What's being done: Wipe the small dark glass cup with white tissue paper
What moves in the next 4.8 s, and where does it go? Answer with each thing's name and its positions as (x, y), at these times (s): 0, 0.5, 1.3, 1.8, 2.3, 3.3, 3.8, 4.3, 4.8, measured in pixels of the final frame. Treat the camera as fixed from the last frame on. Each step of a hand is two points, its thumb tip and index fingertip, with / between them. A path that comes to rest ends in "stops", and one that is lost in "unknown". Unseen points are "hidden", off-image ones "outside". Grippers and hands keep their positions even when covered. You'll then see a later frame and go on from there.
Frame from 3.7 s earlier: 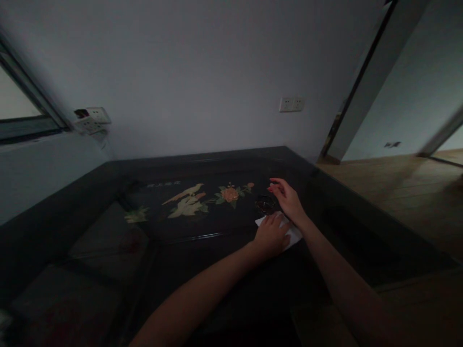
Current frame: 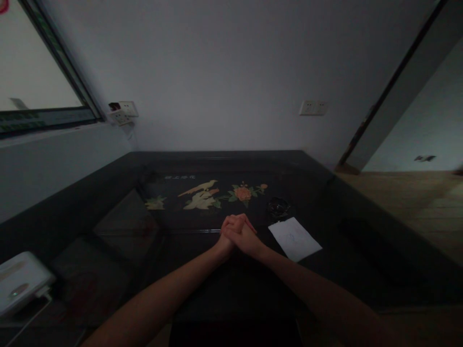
left hand: (245, 217)/(249, 232) (245, 212)/(250, 230) (242, 211)/(249, 230) (240, 209)/(252, 226) (242, 211)/(254, 228) (241, 210)/(253, 227) (239, 211)/(254, 223) (243, 210)/(252, 231) (240, 211)/(252, 225)
right hand: (224, 231)/(223, 233) (223, 221)/(226, 234) (217, 237)/(222, 232) (222, 226)/(226, 234) (218, 233)/(221, 232) (221, 232)/(226, 235) (222, 225)/(225, 236) (214, 253)/(218, 228) (221, 230)/(226, 236)

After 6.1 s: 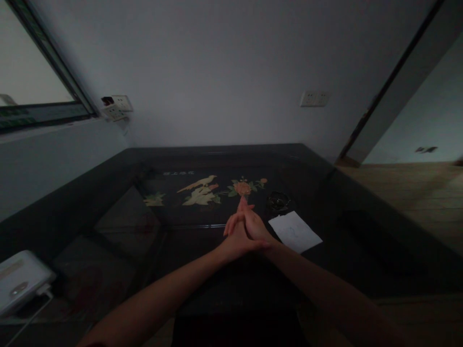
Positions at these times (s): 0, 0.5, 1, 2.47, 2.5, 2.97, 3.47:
left hand: (268, 244)/(256, 212) (260, 232)/(252, 220) (257, 225)/(253, 224) (259, 231)/(255, 222) (259, 230)/(255, 222) (255, 224)/(255, 223) (253, 217)/(257, 222)

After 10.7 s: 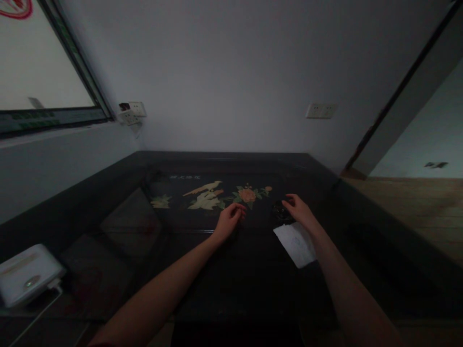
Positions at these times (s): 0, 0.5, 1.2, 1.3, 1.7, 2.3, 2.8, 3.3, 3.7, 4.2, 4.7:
small dark glass cup: (283, 211) (278, 211) (245, 212) (245, 213) (244, 213) (203, 199) (194, 197) (196, 190) stops
white tissue paper: (299, 244) (299, 244) (299, 244) (299, 244) (299, 244) (297, 243) (249, 234) (238, 231) (195, 224) (192, 224) (189, 225)
left hand: (242, 210)/(245, 210) (242, 211)/(246, 211) (251, 219)/(242, 198) (253, 223)/(244, 200) (250, 225)/(244, 201) (210, 204)/(202, 190) (201, 201)/(193, 189) (203, 195)/(195, 182) stops
right hand: (283, 201)/(285, 196) (278, 203)/(278, 200) (252, 212)/(249, 206) (251, 213)/(247, 206) (255, 215)/(250, 205) (284, 239)/(281, 222) (239, 232)/(237, 216) (244, 242)/(238, 226) (199, 232)/(193, 221) (191, 231)/(186, 223) (185, 240)/(186, 229)

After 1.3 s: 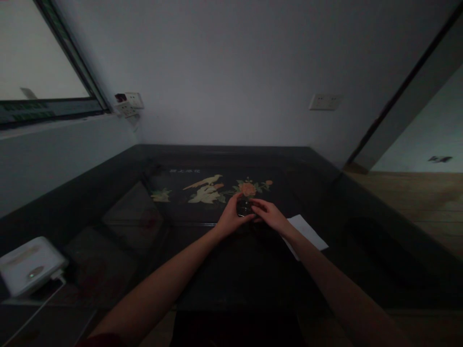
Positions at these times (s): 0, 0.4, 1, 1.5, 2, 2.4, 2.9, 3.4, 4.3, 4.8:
small dark glass cup: (245, 207) (245, 207) (203, 193) (194, 191) (196, 184) (195, 182) (196, 185) stops
white tissue paper: (302, 236) (302, 236) (298, 236) (250, 228) (239, 225) (196, 218) (192, 217) (190, 219) (190, 218) (185, 216)
left hand: (254, 217)/(245, 194) (250, 219)/(245, 195) (210, 198)/(202, 184) (201, 195)/(193, 183) (204, 189)/(195, 176) (203, 189)/(193, 175) (202, 190)/(193, 176) (203, 189)/(192, 176) (203, 189)/(193, 175) (234, 198)/(233, 202)
right hand: (252, 207)/(248, 200) (256, 209)/(251, 199) (285, 233)/(282, 216) (240, 225)/(238, 210) (245, 235)/(238, 219) (200, 225)/(193, 214) (191, 225)/(187, 216) (186, 233)/(186, 222) (179, 234)/(179, 222) (242, 199)/(239, 197)

